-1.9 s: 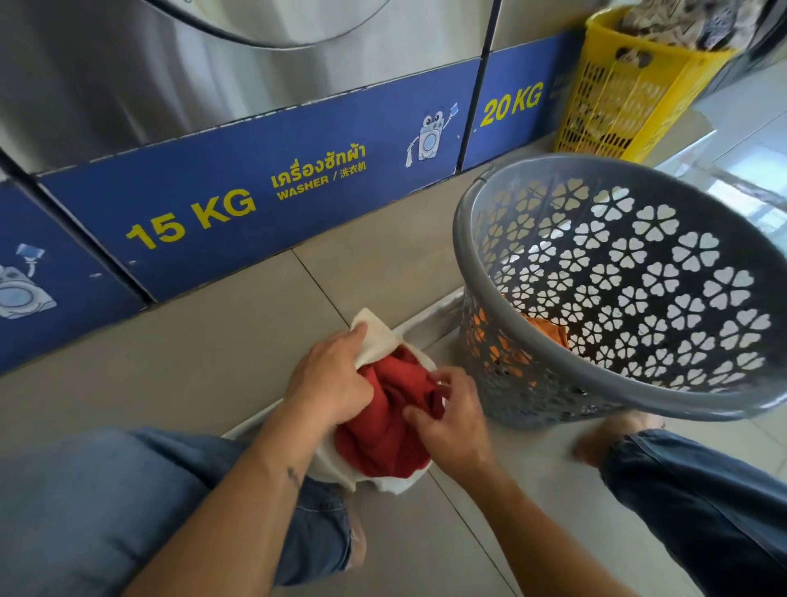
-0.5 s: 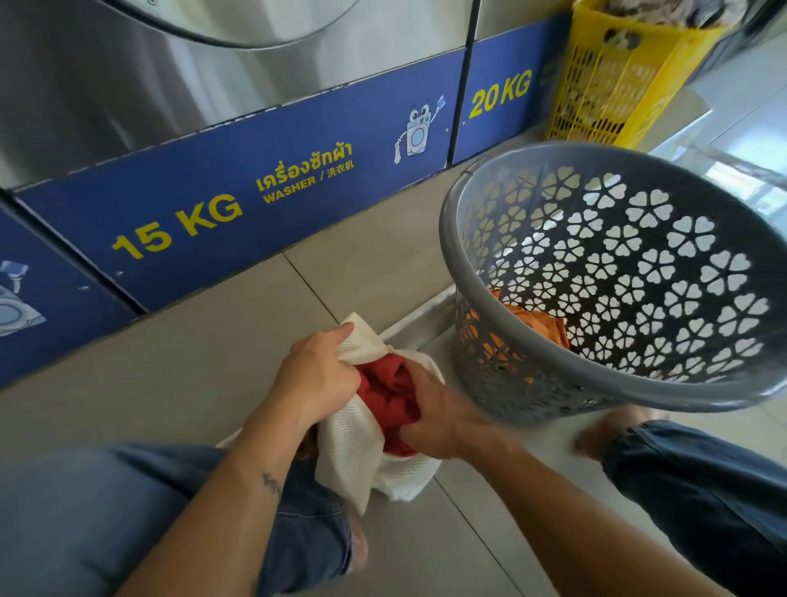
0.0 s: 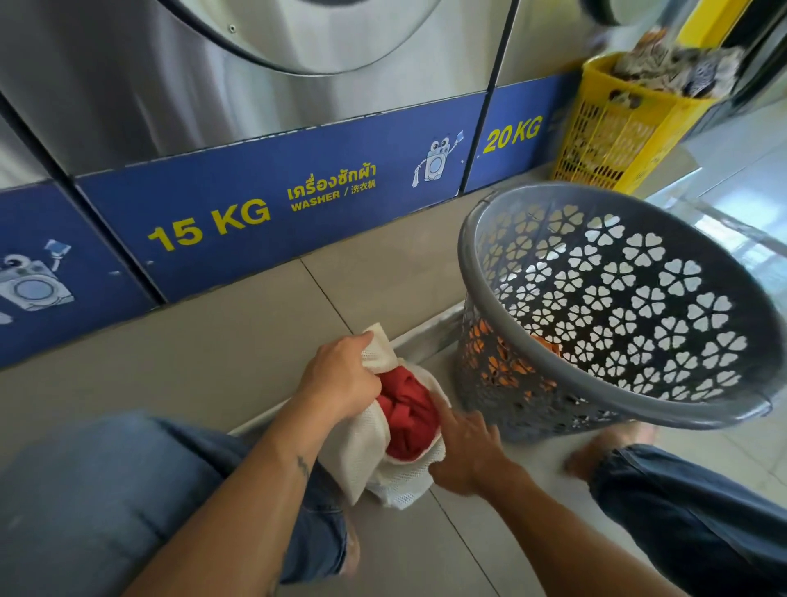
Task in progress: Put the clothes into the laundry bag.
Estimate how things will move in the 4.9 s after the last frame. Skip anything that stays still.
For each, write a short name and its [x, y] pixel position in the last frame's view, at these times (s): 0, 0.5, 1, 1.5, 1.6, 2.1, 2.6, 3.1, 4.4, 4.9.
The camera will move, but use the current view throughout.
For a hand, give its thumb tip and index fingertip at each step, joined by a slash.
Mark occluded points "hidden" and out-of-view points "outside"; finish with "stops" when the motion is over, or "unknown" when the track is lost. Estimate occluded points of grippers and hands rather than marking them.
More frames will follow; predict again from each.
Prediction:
white mesh laundry bag: [381, 443] [378, 444] [397, 442] [400, 456] [394, 455] [409, 445] [399, 463] [415, 459] [420, 426] [431, 381]
red garment: [407, 412] [397, 409] [413, 402] [416, 409] [405, 404] [434, 401] [416, 413] [420, 398] stops
orange garment: [516, 351] [516, 351] [516, 351] [516, 351] [516, 351] [516, 351] [516, 351] [516, 351] [516, 351] [529, 372]
left hand: [363, 373]/[370, 325] [363, 370]/[388, 334] [352, 351]/[362, 323] [377, 361]/[394, 345] [380, 361]/[395, 346] [396, 360]/[415, 341] [388, 404]/[409, 375] [378, 388]/[406, 359] [409, 344]/[420, 314] [425, 333]/[435, 303]
right hand: [427, 467]/[431, 390] [412, 462]/[401, 406] [461, 436]/[462, 430] [444, 429]/[423, 398] [410, 433]/[397, 380] [414, 448]/[417, 394] [421, 466]/[414, 415] [471, 450]/[460, 447] [522, 323]/[504, 289] unknown

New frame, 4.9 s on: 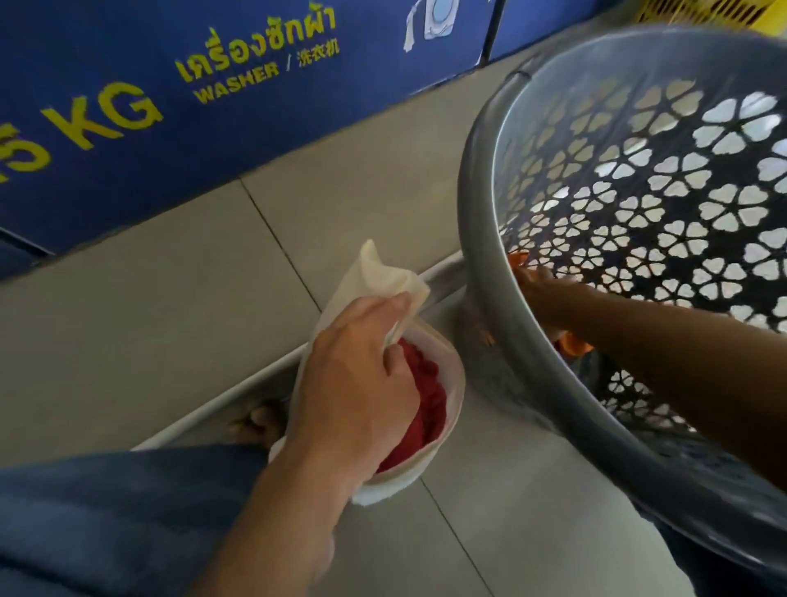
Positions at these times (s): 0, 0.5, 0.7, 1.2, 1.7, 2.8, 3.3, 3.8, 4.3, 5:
white mesh laundry bag: [400, 418] [404, 415] [391, 441] [364, 490] [347, 518] [335, 517] [336, 522] [318, 544] [337, 521] [331, 527]
orange garment: [557, 345] [570, 365] [566, 365] [581, 337] [488, 407] [406, 420] [394, 472] [483, 373] [393, 433] [363, 437]
left hand: [396, 333]/[415, 280] [390, 357]/[411, 305] [389, 356]/[409, 304] [361, 382]/[389, 306] [307, 409]/[344, 324] [305, 383]/[325, 309] [301, 380]/[324, 308] [288, 374]/[300, 322] [315, 362]/[316, 310] [311, 357]/[310, 309]

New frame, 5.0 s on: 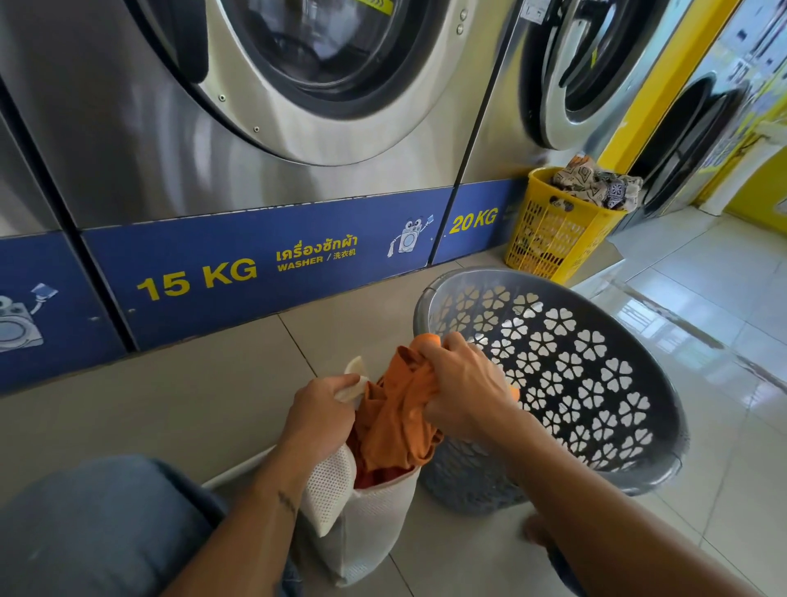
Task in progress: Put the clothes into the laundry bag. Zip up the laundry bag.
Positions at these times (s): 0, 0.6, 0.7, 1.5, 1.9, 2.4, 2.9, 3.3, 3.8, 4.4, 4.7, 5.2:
white mesh laundry bag: [363, 502] [346, 517] [343, 519] [338, 501] [346, 501] [354, 481] [342, 500] [340, 505] [339, 509] [334, 528] [342, 540] [344, 523]
orange garment: [400, 409] [391, 412] [384, 430] [371, 418] [369, 416] [354, 435] [354, 445] [344, 449] [341, 519] stops
left hand: [363, 389]/[358, 370] [340, 397]/[342, 374] [325, 401]/[338, 375] [323, 412]/[333, 381] [334, 412]/[343, 388] [322, 392]/[344, 371] [331, 409]/[339, 384] [313, 426]/[324, 395] [317, 447]/[333, 437] [341, 424]/[337, 407] [343, 463]/[363, 446] [314, 422]/[321, 428]
right hand: [423, 400]/[414, 349] [359, 436]/[358, 417] [351, 438]/[343, 410] [340, 470]/[329, 433] [350, 449]/[360, 395] [330, 469]/[327, 451] [370, 438]/[364, 430] [346, 470]/[327, 470] [360, 409]/[342, 402] [350, 444]/[345, 448] [358, 460]/[352, 464] [385, 479]/[374, 487]

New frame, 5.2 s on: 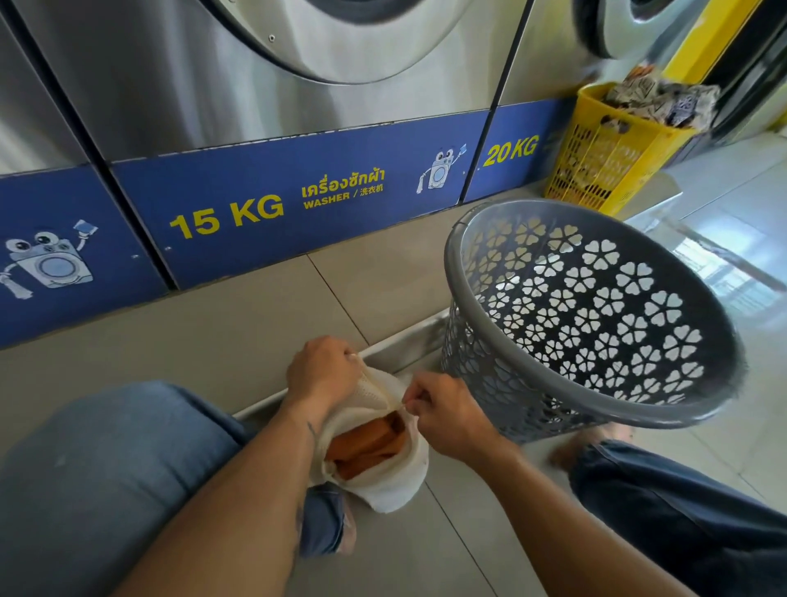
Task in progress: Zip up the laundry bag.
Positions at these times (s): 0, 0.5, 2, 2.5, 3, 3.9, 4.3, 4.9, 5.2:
white mesh laundry bag: [379, 443] [381, 439] [396, 454] [378, 441] [376, 438] [379, 431] [379, 431] [382, 426] [382, 423]
left hand: [347, 352]/[355, 358] [397, 376]/[404, 354] [404, 403]/[408, 408] [382, 385]/[394, 380] [378, 377]/[392, 374] [382, 396]/[392, 381] stops
right hand: [417, 405]/[407, 411] [426, 389]/[416, 393] [422, 417]/[413, 421] [400, 449]/[394, 434] [386, 443]/[380, 440] [383, 437]/[379, 426] [380, 440]/[371, 429] [371, 443]/[362, 431] [370, 450]/[357, 435]

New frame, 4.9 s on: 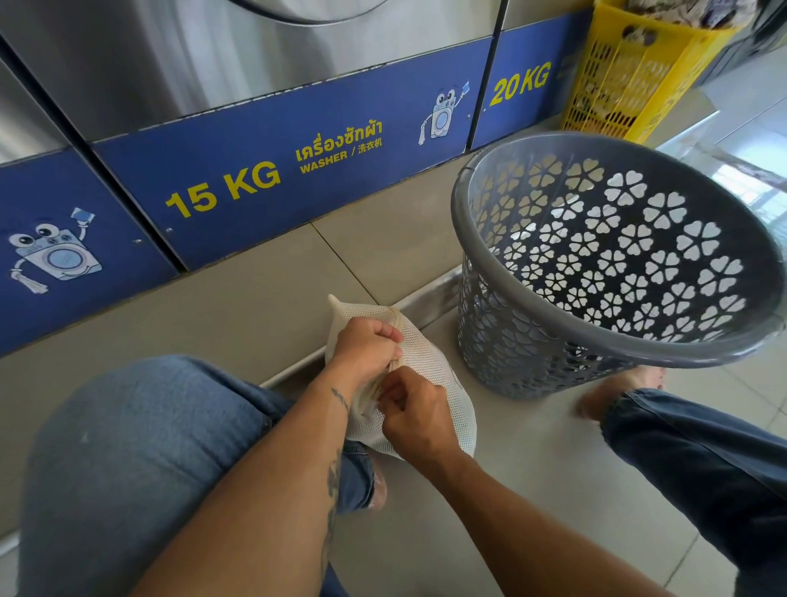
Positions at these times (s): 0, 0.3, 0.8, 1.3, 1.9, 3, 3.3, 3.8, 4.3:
white mesh laundry bag: [401, 388] [401, 385] [408, 389] [412, 387] [409, 382] [393, 420] [380, 423] [363, 432] [286, 275]
left hand: [399, 358]/[405, 343] [397, 356]/[403, 341] [401, 342]/[407, 330] [398, 339]/[412, 332] [390, 338]/[406, 331] [350, 389]/[346, 356] [388, 462]/[335, 380] [325, 437]/[331, 408] [226, 279]/[223, 228]
right hand: [391, 405]/[381, 394] [391, 412]/[376, 398] [376, 452]/[366, 426] [368, 408]/[366, 405] [390, 418]/[393, 433] [425, 419]/[442, 371] [406, 436]/[435, 381] [390, 417]/[406, 376] [318, 252]/[342, 209]

